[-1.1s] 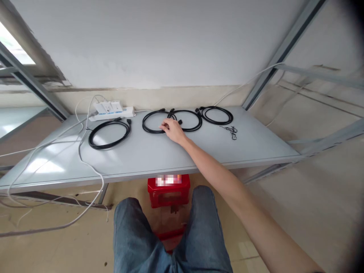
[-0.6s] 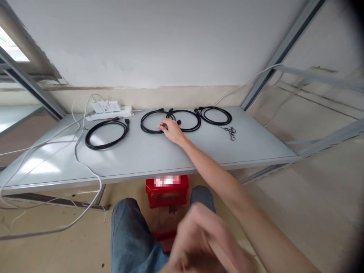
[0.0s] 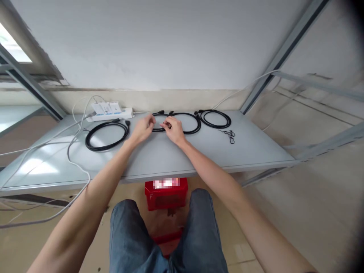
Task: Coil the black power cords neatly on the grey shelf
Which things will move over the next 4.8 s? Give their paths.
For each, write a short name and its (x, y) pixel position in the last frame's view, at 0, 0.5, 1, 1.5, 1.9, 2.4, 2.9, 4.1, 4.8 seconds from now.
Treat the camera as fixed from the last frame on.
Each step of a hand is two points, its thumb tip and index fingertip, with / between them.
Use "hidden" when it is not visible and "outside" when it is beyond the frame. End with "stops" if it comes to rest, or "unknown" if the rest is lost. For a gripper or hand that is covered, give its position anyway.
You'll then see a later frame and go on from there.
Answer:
left hand: (152, 123)/(155, 123) (161, 133)/(162, 133) (161, 134)/(160, 137) (162, 134)/(162, 137) (162, 134)/(162, 137) (162, 136)/(163, 135) (163, 135)/(163, 135) (160, 133)/(159, 139) (160, 133)/(158, 139)
right hand: (159, 121)/(164, 127) (155, 124)/(161, 130) (160, 130)/(158, 133) (162, 129)/(159, 133) (162, 128)/(160, 133) (159, 129)/(161, 131) (159, 126)/(162, 130) (161, 130)/(158, 133) (160, 129)/(156, 133)

